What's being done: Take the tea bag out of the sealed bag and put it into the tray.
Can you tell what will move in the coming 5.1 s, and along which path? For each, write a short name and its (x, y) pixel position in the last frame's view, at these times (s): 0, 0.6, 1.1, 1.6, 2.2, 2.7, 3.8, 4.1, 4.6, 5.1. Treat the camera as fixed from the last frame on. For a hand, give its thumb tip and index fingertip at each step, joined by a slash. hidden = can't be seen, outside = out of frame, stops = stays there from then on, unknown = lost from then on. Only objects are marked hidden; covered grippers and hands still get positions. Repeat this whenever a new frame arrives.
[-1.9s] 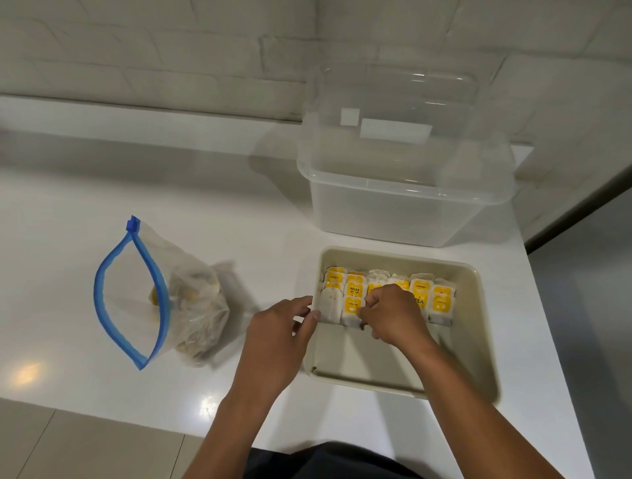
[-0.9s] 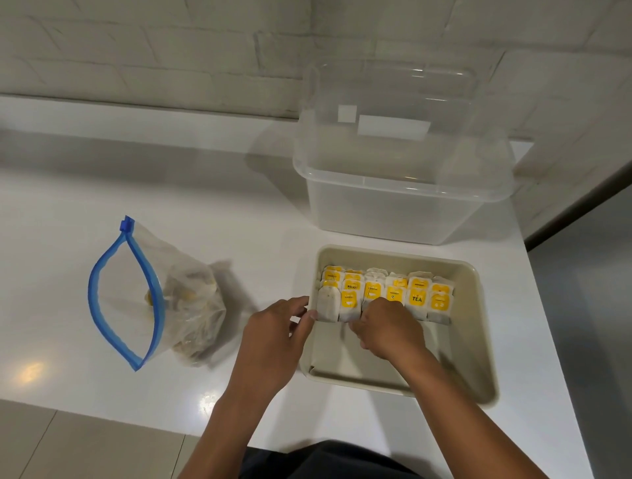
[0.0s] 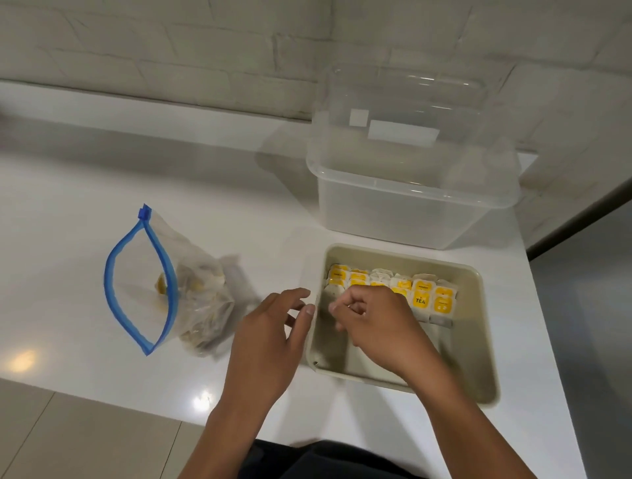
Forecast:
clear zip bag with blue seal: (172, 286) (172, 286) (179, 302) (178, 303) (172, 308) (194, 309) (181, 312) (147, 301) (159, 298) (159, 298)
tea bag with yellow tag: hidden hidden hidden hidden (129, 303) (129, 305) (117, 314) (101, 304) (61, 276) (176, 291)
tea bag with yellow tag: hidden hidden hidden hidden hidden hidden hidden hidden (113, 284) (216, 295)
left hand: (310, 306)/(313, 292) (112, 296)/(118, 281) (117, 318)/(139, 295) (114, 317)/(118, 292) (119, 310)/(120, 277) (130, 315)/(129, 314) (105, 309)/(105, 314) (92, 301)/(93, 305) (55, 277)/(56, 282) (165, 286)/(164, 289)
right hand: (333, 303)/(334, 319) (129, 295)/(114, 297) (178, 306)/(180, 300) (169, 275)/(176, 270) (138, 297)/(139, 305) (197, 291)/(195, 281) (153, 286)/(159, 293) (111, 286)/(115, 293) (139, 266)/(130, 272) (231, 281)/(227, 274)

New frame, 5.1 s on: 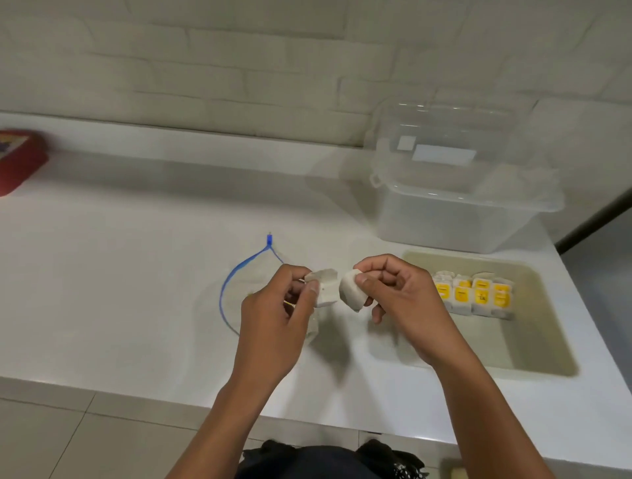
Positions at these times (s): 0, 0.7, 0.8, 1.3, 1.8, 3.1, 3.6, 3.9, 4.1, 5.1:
tea bag with yellow tag: (324, 286) (421, 297) (424, 297) (428, 293) (432, 292) (465, 314) stops
tea bag with yellow tag: (354, 289) (453, 327) (453, 330) (445, 313) stops
left hand: (312, 283)/(315, 285) (412, 290)/(417, 292) (412, 291)/(418, 293) (420, 288)/(429, 290) (429, 288)/(437, 289) (413, 298)/(405, 271) (412, 297)/(403, 271) (417, 292)/(406, 273) (418, 292)/(406, 271) (234, 306)/(241, 300)
right hand: (361, 278)/(357, 272) (462, 319)/(455, 317) (459, 319)/(454, 317) (453, 298)/(454, 299) (449, 292)/(452, 291) (475, 305)/(473, 305) (479, 293)/(487, 297) (484, 315)/(477, 321) (486, 308)/(477, 312) (249, 310)/(240, 313)

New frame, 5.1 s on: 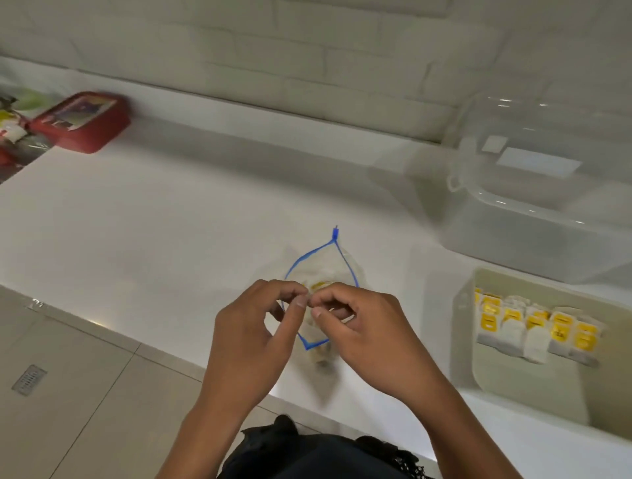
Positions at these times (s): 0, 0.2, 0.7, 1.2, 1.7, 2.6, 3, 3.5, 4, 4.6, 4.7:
clear zip bag with blue seal: (320, 294) (320, 294) (326, 314) (329, 305) (327, 301) (332, 303) (335, 308) (331, 302) stops
tea bag with yellow tag: hidden hidden hidden hidden (318, 290) (307, 302) (300, 310) (296, 305) (315, 341) (436, 338) (475, 345)
tea bag with yellow tag: hidden hidden hidden hidden hidden hidden hidden (325, 294) (328, 307) (459, 318) (502, 319)
left hand: (302, 301)/(311, 297) (289, 305)/(284, 291) (282, 314)/(273, 271) (288, 300)/(281, 265) (298, 289)/(288, 252) (305, 305)/(304, 303) (295, 312)/(296, 315) (289, 306)/(290, 307) (307, 330)/(304, 332) (427, 333)/(430, 333) (464, 335)/(466, 339)
right hand: (315, 309)/(306, 310) (313, 307)/(296, 301) (333, 300)/(333, 294) (330, 294)/(330, 281) (335, 287)/(333, 292) (343, 306)/(327, 291) (328, 291)/(333, 294) (330, 298)/(317, 292) (355, 308)/(337, 302) (464, 304)/(440, 302) (497, 317)/(481, 315)

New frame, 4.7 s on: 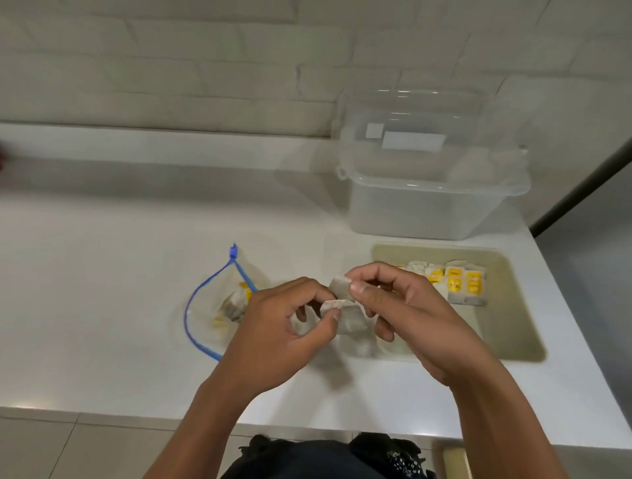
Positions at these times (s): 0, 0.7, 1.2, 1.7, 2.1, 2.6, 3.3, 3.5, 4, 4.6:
tea bag with yellow tag: (344, 316) (471, 296) (466, 295) (456, 310) (432, 312) (434, 312) (436, 309) (446, 300) (483, 307) (479, 301)
tea bag with yellow tag: (342, 288) (473, 265) (475, 278) (471, 313) (463, 315) (458, 306) (456, 300) stops
left hand: (335, 310)/(334, 313) (464, 294)/(470, 297) (472, 287)/(468, 290) (470, 303)/(459, 308) (431, 308)/(433, 305) (434, 307)/(435, 302) (438, 305)/(435, 300) (445, 296)/(442, 294) (480, 301)/(483, 299) (467, 274)/(452, 264)
right hand: (347, 287)/(342, 289) (496, 263)/(487, 262) (491, 275)/(477, 253) (479, 308)/(486, 311) (480, 306)/(472, 307) (474, 306)/(471, 297) (472, 313)/(469, 289) (507, 273)/(494, 262) (520, 276)/(511, 276) (519, 273)/(513, 274)

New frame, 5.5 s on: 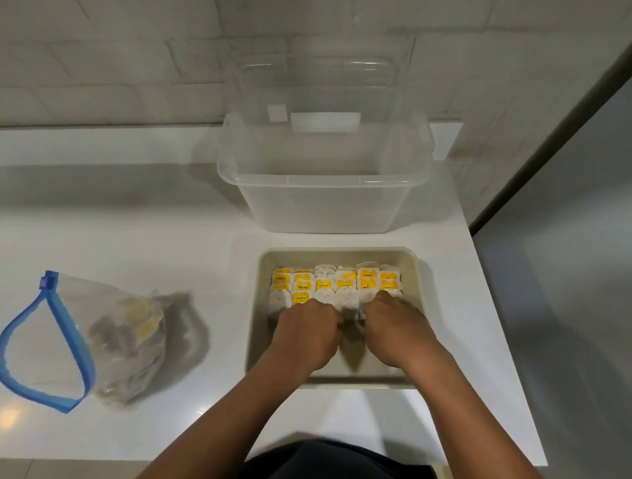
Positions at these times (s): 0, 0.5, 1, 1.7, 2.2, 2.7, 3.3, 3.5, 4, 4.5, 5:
clear zip bag with blue seal: (87, 344) (87, 344) (87, 344) (74, 352) (108, 343) (87, 344) stops
tea bag with yellow tag: hidden hidden hidden hidden hidden (103, 320) (0, 370) (2, 376) (1, 379) outside outside
left hand: (340, 320)/(340, 314) (305, 311)/(305, 306) (40, 367)/(51, 364) outside (10, 387)/(21, 346) outside/(14, 357) outside/(0, 372) outside outside/(2, 372) outside outside
right hand: (373, 322)/(366, 314) (308, 305)/(300, 307) (52, 359)/(42, 361) (105, 343)/(106, 329) (123, 331)/(138, 315) (103, 327)/(106, 330) outside (8, 365)/outside (11, 371)/(1, 363) (32, 366)/outside (85, 328)/(88, 321)

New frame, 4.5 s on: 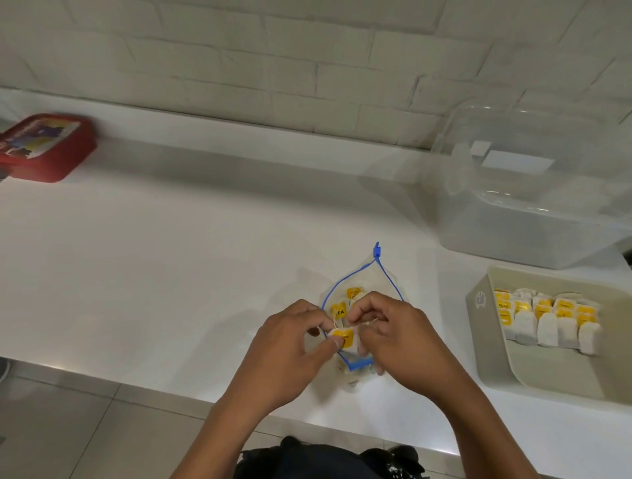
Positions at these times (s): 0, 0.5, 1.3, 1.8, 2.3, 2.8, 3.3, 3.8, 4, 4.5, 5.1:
tea bag with yellow tag: (345, 341) (338, 333) (441, 306) (521, 327) (539, 364) (543, 357) (550, 347) (546, 343) (556, 334) (520, 340) (509, 335)
tea bag with yellow tag: hidden hidden (622, 342) outside (589, 350) (580, 335) (572, 326) (584, 321) stops
left hand: (343, 340)/(338, 338) (337, 329)/(331, 335) (436, 301)/(439, 298) (515, 318)/(524, 319) (531, 356)/(542, 357) (537, 350)/(545, 351) (543, 341)/(553, 344) (537, 338)/(548, 343) (548, 331)/(558, 335) (514, 331)/(496, 299) (507, 332)/(500, 318)
right hand: (364, 328)/(349, 322) (355, 305)/(349, 299) (496, 314)/(498, 323) (583, 315)/(587, 321) (499, 336)/(507, 341) (495, 322)/(507, 330) (494, 318)/(502, 324) (508, 309)/(509, 313) (562, 331)/(551, 316) (529, 338)/(525, 339) (517, 331)/(524, 338)

